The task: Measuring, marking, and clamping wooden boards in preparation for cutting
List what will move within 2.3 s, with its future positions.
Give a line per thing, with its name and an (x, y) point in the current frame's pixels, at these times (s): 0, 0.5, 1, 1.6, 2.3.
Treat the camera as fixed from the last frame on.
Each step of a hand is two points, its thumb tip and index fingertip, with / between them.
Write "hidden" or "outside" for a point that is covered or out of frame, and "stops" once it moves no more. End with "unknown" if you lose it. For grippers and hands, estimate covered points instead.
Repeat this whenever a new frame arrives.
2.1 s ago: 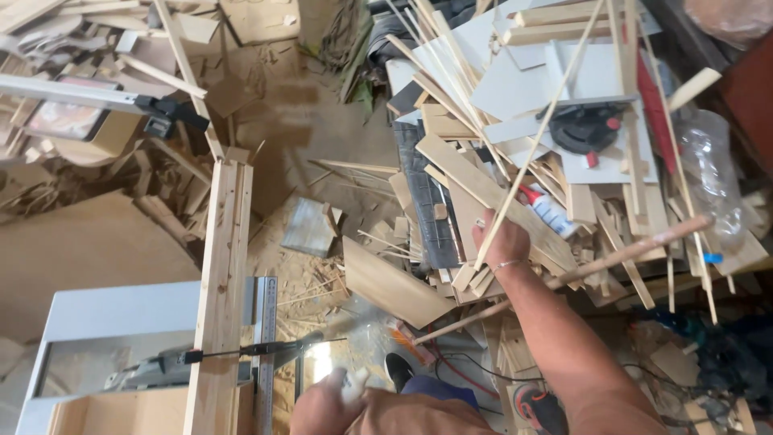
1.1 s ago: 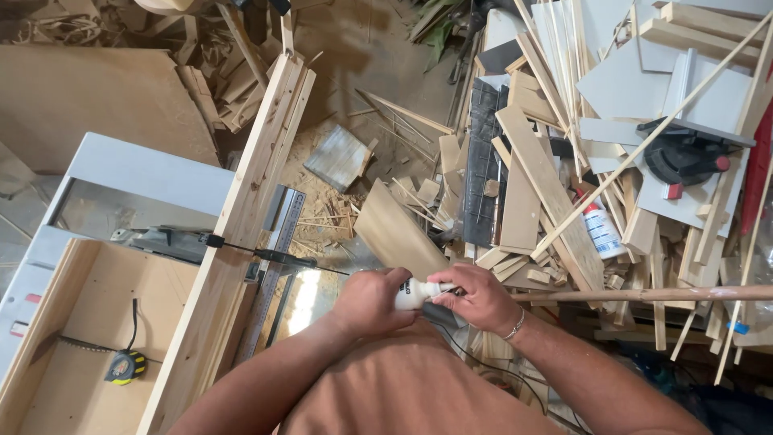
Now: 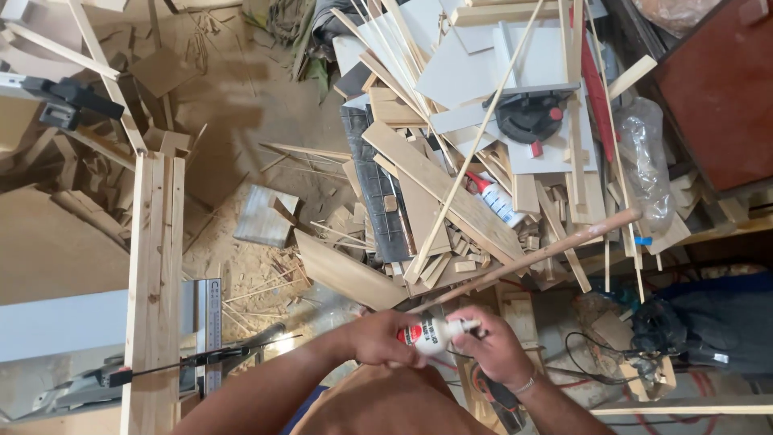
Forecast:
white glue bottle: (429, 335) (416, 325) (429, 298) (435, 304) (450, 299)
left hand: (424, 367)/(432, 349) (410, 353)/(415, 342) (438, 327)/(428, 293) (426, 319)/(422, 294) (439, 322)/(426, 297)
right hand: (453, 338)/(449, 324) (446, 320)/(435, 305) (452, 291)/(449, 293) (455, 301)/(452, 298) (473, 294)/(466, 284)

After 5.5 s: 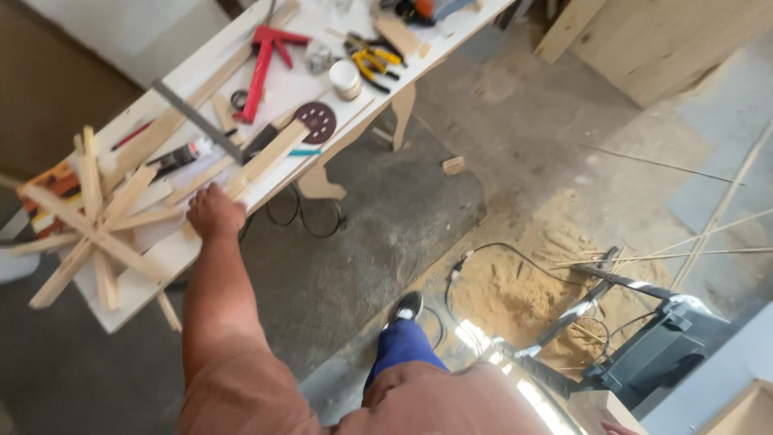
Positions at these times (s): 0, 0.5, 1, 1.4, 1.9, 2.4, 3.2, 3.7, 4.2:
notched wooden slat: (266, 160) (259, 171) (236, 159) (510, 232) (725, 425) outside outside (772, 410) (762, 415)
left hand: (235, 201)/(216, 189) (235, 224)/(206, 211) (265, 204)/(276, 213) (499, 306)/(500, 293) outside outside outside outside outside

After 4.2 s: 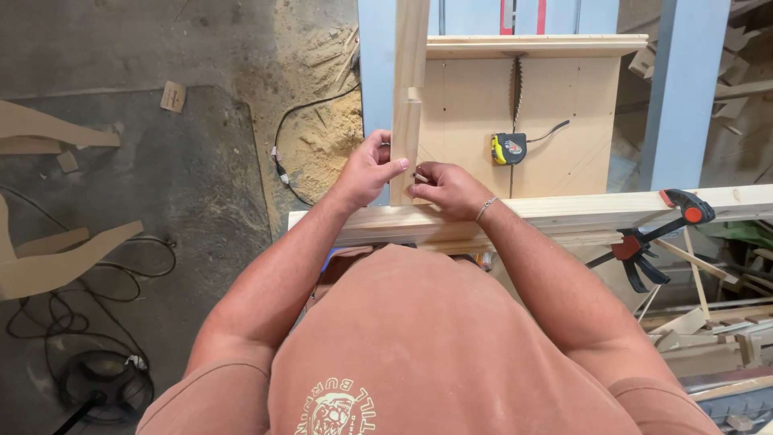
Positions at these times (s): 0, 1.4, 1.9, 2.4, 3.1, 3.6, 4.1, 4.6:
notched wooden slat: (408, 97) (400, 100) (400, 104) (403, 104) (425, 113) stops
pencil: (420, 178) (418, 180) (417, 180) (422, 183) (435, 188) (437, 186) stops
left hand: (410, 163)/(402, 141) (342, 144)/(343, 125) (397, 170)/(398, 162) (405, 169)/(407, 160) (412, 161)/(406, 162) (403, 167)/(407, 159) (426, 179)/(425, 174) (429, 182)/(428, 176)
right hand: (410, 192)/(419, 193) (413, 193)/(419, 193) (411, 192)/(417, 192) (414, 193)/(420, 191) (425, 200)/(434, 198) (428, 201)/(434, 199) (432, 199)/(439, 196) (430, 197)/(437, 188)

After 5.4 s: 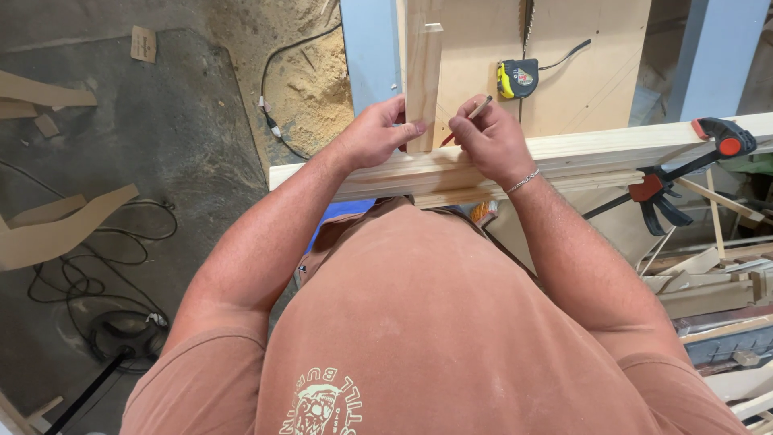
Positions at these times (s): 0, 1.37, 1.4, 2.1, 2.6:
right hand: (448, 120)/(452, 126) (444, 129)/(441, 138) stops

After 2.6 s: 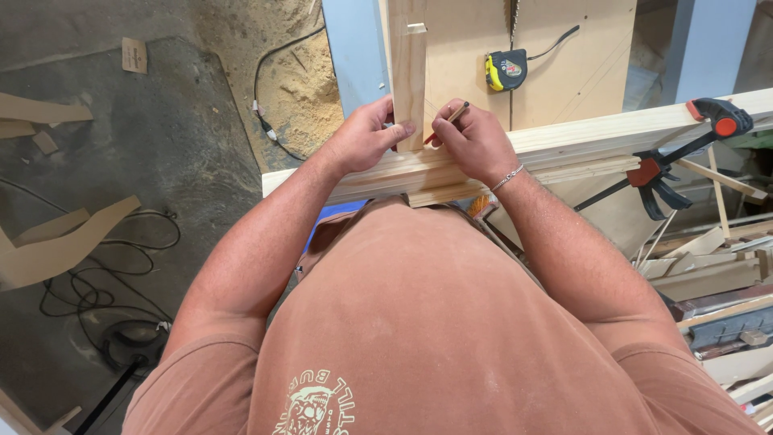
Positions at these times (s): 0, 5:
pencil: (448, 122) (351, 176)
right hand: (435, 123)/(432, 133) (342, 184)/(358, 183)

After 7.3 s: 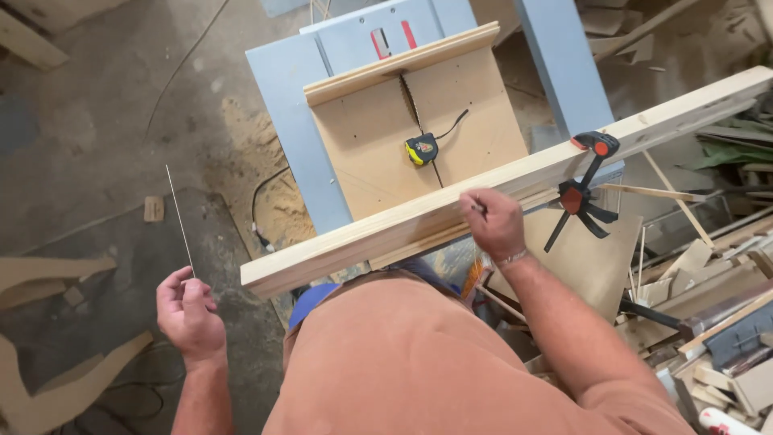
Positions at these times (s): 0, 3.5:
metal try square: (181, 226) outside
left hand: (191, 283)/(189, 272) outside

